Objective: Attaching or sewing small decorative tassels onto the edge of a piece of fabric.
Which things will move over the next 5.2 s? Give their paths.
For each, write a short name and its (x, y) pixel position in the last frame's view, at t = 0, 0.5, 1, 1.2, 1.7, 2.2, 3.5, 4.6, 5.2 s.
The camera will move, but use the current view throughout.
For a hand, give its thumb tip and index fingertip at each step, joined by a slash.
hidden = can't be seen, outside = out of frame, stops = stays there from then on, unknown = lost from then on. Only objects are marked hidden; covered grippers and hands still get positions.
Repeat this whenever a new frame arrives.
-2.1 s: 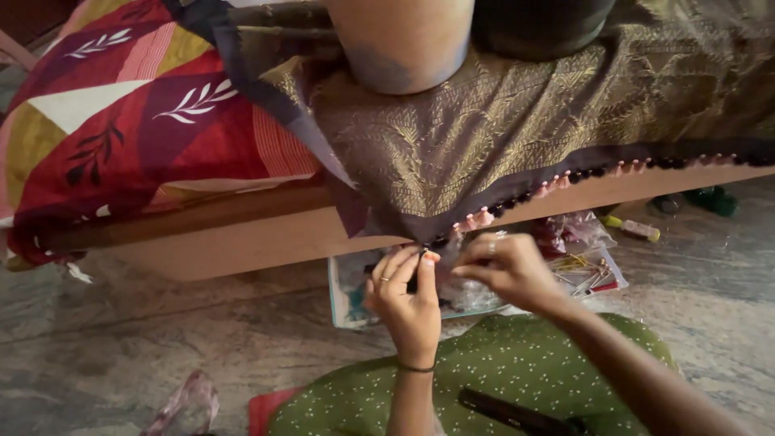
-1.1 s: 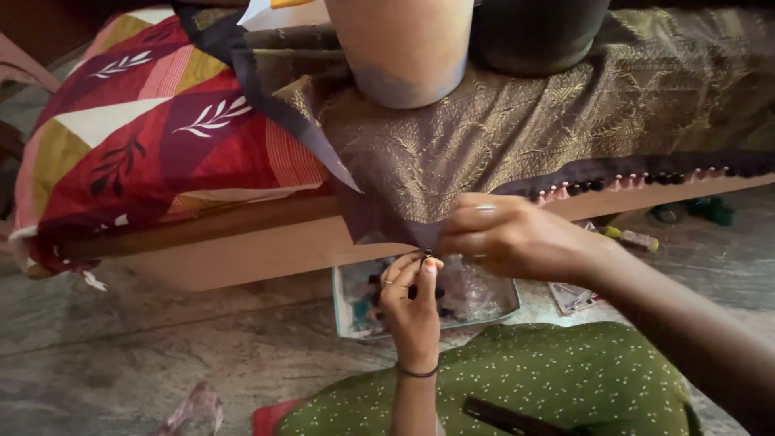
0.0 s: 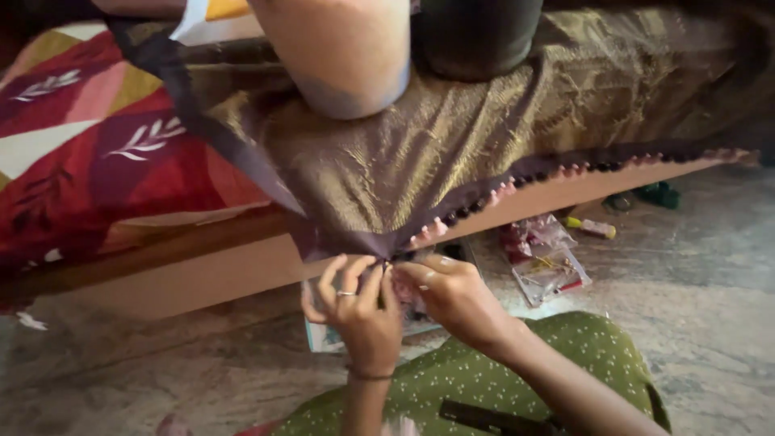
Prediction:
black tassel: (389, 271) (401, 297) (400, 286) (401, 283) (403, 305) (401, 285) (405, 303) (404, 303) (422, 307)
thin gold thread: hidden hidden hidden hidden (378, 272) hidden hidden (401, 276) hidden
brown and gold saree: (442, 145) (449, 155) (454, 157) (448, 158) (448, 163) (448, 160) (444, 161) (445, 158) (454, 162)
left hand: (391, 272)/(387, 270) (394, 281)/(393, 291) (406, 290)/(392, 282) (394, 288)/(389, 275) (395, 289)/(394, 286) (392, 283)/(386, 280) (399, 281)/(399, 275) (391, 279)/(392, 278) (418, 283)/(421, 270)
right hand: (407, 286)/(394, 267) (408, 268)/(414, 254) (411, 268)/(407, 272) (410, 268)/(405, 271) (412, 281)/(411, 280) (409, 291)/(402, 275) (422, 272)/(417, 274) (427, 276)/(429, 269) (443, 271)/(427, 252)

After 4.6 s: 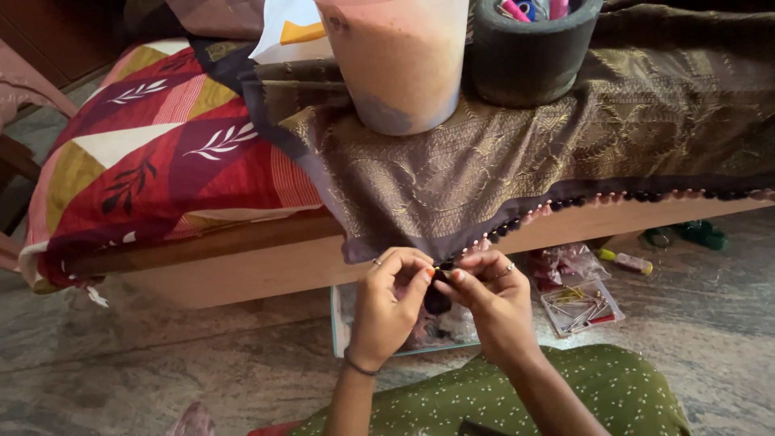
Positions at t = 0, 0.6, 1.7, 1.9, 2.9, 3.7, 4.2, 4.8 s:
black tassel: (437, 294) (455, 299) (438, 289) (438, 291) (431, 285) (436, 293) (431, 290) (432, 288)
thin gold thread: (436, 269) hidden (433, 267) (417, 258) (402, 253) (418, 265) (428, 272) (431, 271)
left hand: (428, 270)/(429, 269) (454, 276)/(457, 264) (417, 260)/(422, 260) (408, 259)/(415, 259) (423, 312)/(422, 286) (405, 270)/(416, 270) (418, 273)/(416, 268) (420, 270)/(423, 276)
right hand: (460, 272)/(462, 265) (477, 267)/(464, 248) (451, 280)/(452, 276) (453, 283)/(451, 278) (449, 282)/(445, 272) (446, 286)/(445, 283) (444, 285)/(444, 281) (450, 289)/(450, 282)

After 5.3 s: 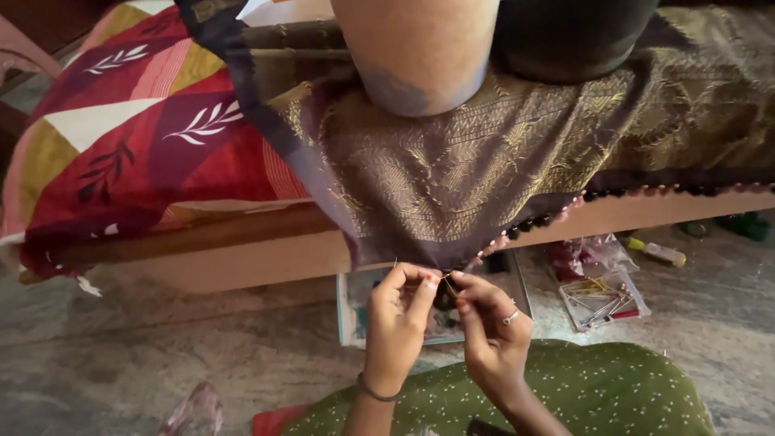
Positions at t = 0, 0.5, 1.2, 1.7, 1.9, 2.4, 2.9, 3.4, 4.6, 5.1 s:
black tassel: (446, 293) (446, 293) (444, 293) (441, 291) (438, 288) (440, 303) (443, 304) (439, 302) (439, 304) (453, 310)
thin gold thread: (444, 279) (443, 279) (440, 280) (455, 282) (442, 282) (412, 264) (419, 270) (420, 264) (437, 282) hidden
brown and gold saree: (503, 148) (506, 147) (506, 148) (503, 153) (503, 155) (504, 160) (499, 156) (499, 158) (507, 157) (513, 163)
left hand: (432, 278)/(437, 281) (443, 276)/(441, 260) (423, 286)/(422, 271) (451, 337)/(452, 291) (442, 320)/(451, 281) (422, 302)/(425, 279) (434, 287)/(436, 284) (431, 293)/(427, 283) (422, 283)/(421, 284) (441, 295)/(441, 288)
right hand: (464, 301)/(462, 295) (460, 295)/(459, 291) (462, 299)/(460, 296) (464, 297)/(461, 292) (463, 300)/(460, 293) (461, 303)/(459, 301) (454, 287)/(453, 283) (443, 292)/(441, 279) (462, 280)/(459, 279) (462, 282)/(463, 273)

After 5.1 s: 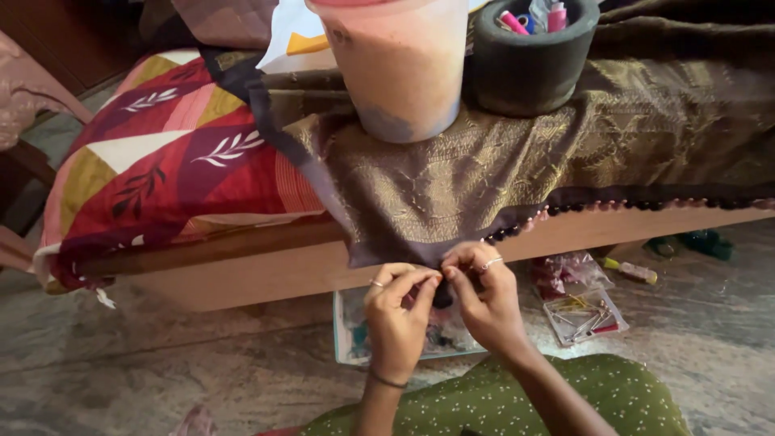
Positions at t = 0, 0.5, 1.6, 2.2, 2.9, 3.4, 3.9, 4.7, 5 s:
black tassel: (443, 292) (435, 287) (437, 279) (434, 280) (437, 275) (429, 275) (434, 292) stops
left hand: (433, 277)/(433, 271) (422, 269)/(420, 264) (420, 272)/(419, 272) (417, 279)/(422, 281) (421, 264)/(420, 261) (409, 261)/(408, 263) (417, 270)/(414, 264) (437, 275)/(435, 270) (425, 270)/(424, 266)
right hand: (451, 270)/(451, 262) (432, 268)/(434, 254) (445, 262)/(440, 250) (449, 261)/(443, 252) (446, 264)/(441, 248) (452, 254)/(448, 260) (452, 264)/(447, 269) (451, 269)/(451, 270) (441, 269)/(445, 252)

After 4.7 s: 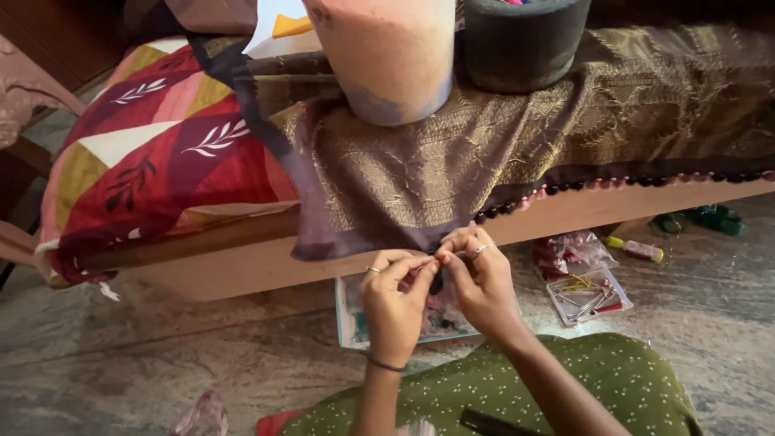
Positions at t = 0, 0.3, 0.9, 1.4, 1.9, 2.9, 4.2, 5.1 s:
black tassel: (436, 279) (431, 277) (424, 263) (422, 265) (425, 267) (440, 245) (429, 260) (437, 251)
thin gold thread: hidden hidden hidden (412, 245) (403, 255) (440, 241) (435, 246) (437, 247)
brown and gold saree: (477, 150) (478, 152) (476, 143) (474, 140) (472, 141) (477, 139) (483, 130) (492, 134)
left hand: (430, 263)/(428, 257) (417, 257)/(417, 254) (412, 252)/(407, 247) (402, 246)/(402, 247) (415, 247)/(413, 248) (434, 244)/(429, 260) (412, 245)/(412, 244) (412, 246)/(413, 249)
right hand: (445, 256)/(445, 257) (434, 256)/(437, 239) (429, 252)/(424, 238) (443, 248)/(443, 246) (439, 250)/(437, 251) (455, 229)/(457, 227) (453, 257)/(458, 255) (454, 266)/(455, 261)

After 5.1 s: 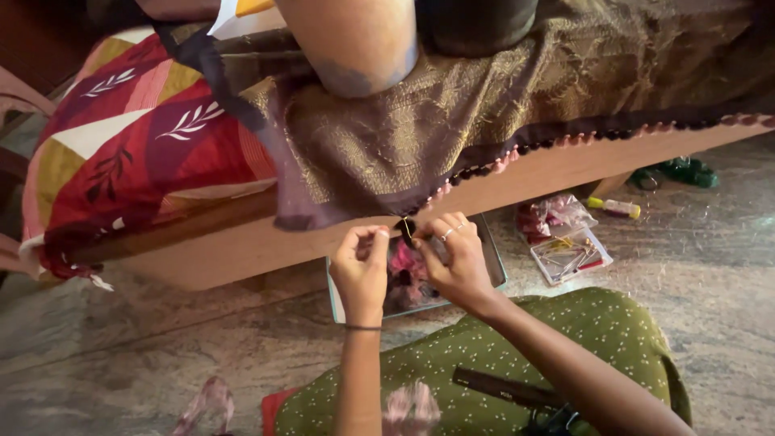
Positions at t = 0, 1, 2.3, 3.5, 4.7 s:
large black-handled scissors: (535, 397) (535, 397) (538, 388) (520, 434) (512, 299)
left hand: (382, 229)/(384, 232) (387, 224)/(393, 222) (408, 224)/(396, 217) (389, 232)/(392, 233) (388, 225)/(389, 225)
right hand: (422, 244)/(422, 239) (421, 244)/(424, 241) (581, 428)/(557, 402) outside (531, 327)/(542, 336)

